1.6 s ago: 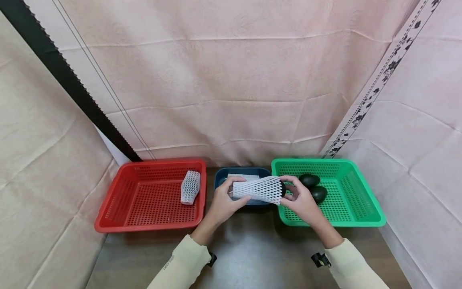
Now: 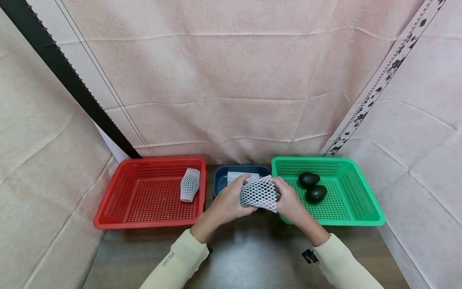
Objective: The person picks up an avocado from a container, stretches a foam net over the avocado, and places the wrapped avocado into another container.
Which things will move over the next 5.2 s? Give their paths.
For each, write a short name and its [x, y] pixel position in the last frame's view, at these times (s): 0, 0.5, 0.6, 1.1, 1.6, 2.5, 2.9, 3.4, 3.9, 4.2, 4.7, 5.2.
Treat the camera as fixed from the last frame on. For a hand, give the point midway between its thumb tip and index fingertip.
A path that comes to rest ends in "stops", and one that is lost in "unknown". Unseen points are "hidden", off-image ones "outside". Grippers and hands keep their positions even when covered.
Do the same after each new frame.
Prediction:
dark green avocado: [260, 193] [252, 191] [249, 190] [219, 175] [197, 165] [175, 168] [172, 174] [172, 179] [173, 181] stops
white foam net: [258, 193] [252, 191] [249, 190] [222, 173] [200, 161] [175, 169] [173, 175] [172, 180] [173, 182] stops
left hand: [252, 191] [249, 191] [245, 191] [220, 175] [197, 165] [170, 169] [168, 173] [169, 180] [171, 179] [172, 181] [168, 173] [177, 169]
right hand: [261, 191] [257, 185] [255, 184] [248, 189] [218, 208] [199, 225] stops

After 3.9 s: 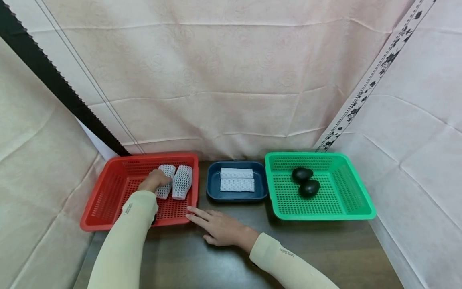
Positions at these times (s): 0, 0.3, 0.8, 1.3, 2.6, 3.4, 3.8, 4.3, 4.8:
left hand: [162, 177] [163, 179] [159, 171] [168, 167] [212, 181] [228, 197] [227, 198] stops
right hand: [193, 226] [193, 227] [193, 228] [194, 227] [253, 189] [287, 175] [299, 170] [310, 167] [316, 166]

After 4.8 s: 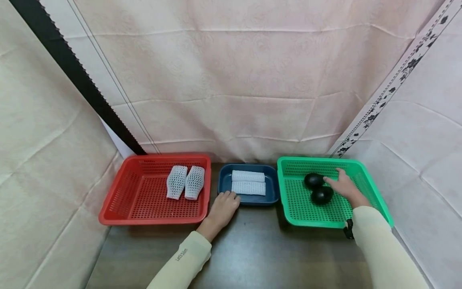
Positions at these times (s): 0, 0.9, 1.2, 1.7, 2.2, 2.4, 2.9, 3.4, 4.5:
dark green avocado: [322, 195] [321, 196] [322, 196] [327, 195] [327, 187] [325, 183] [315, 177] [303, 179] [261, 209]
right hand: [330, 172] [322, 187] [321, 187] [323, 188] [323, 184] [319, 181] [309, 176] [297, 177] [257, 207]

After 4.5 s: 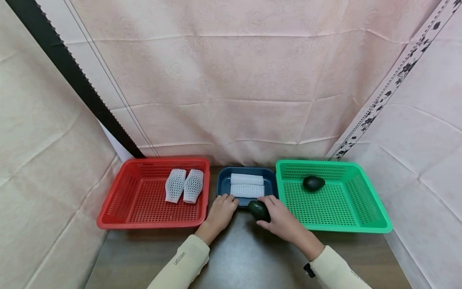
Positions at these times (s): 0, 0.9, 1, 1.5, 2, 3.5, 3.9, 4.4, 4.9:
dark green avocado: [259, 211] [254, 230] [255, 230] [255, 231] [255, 231] stops
left hand: [234, 204] [234, 204] [234, 204] [234, 204] [234, 204] [235, 203] [238, 193] [243, 179] [240, 179]
right hand: [255, 210] [253, 230] [254, 231] [253, 229] [253, 229] [251, 217] [251, 211] [252, 209] [253, 204]

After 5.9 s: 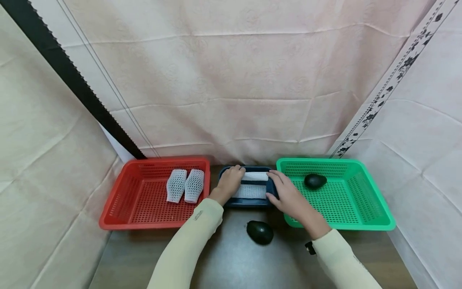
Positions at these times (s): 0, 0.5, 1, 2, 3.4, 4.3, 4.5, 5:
white foam net: [254, 176] [256, 175] [259, 181] [264, 185] [256, 195] stops
left hand: [242, 175] [244, 173] [248, 179] [263, 181] [255, 182] [251, 183] [250, 182] [254, 185]
right hand: [265, 183] [271, 181] [268, 182] [264, 187] [266, 195] stops

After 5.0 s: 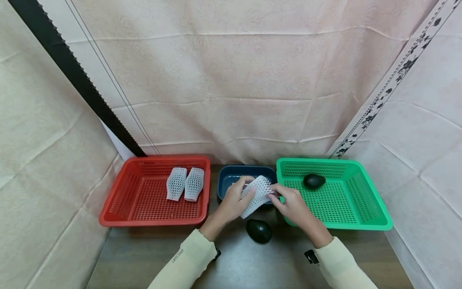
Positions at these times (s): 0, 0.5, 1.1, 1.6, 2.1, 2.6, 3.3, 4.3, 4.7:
dark green avocado: [259, 231] [259, 231] [259, 231] [259, 231] [259, 231] [257, 229] [258, 229] [271, 197] [274, 188]
white foam net: [257, 194] [256, 190] [250, 188] [243, 186] [241, 186] stops
left hand: [254, 184] [257, 190] [248, 189] [240, 186] stops
right hand: [266, 194] [261, 192] [265, 190] [256, 202] [250, 214] [252, 223] [255, 230] [268, 197] [272, 187]

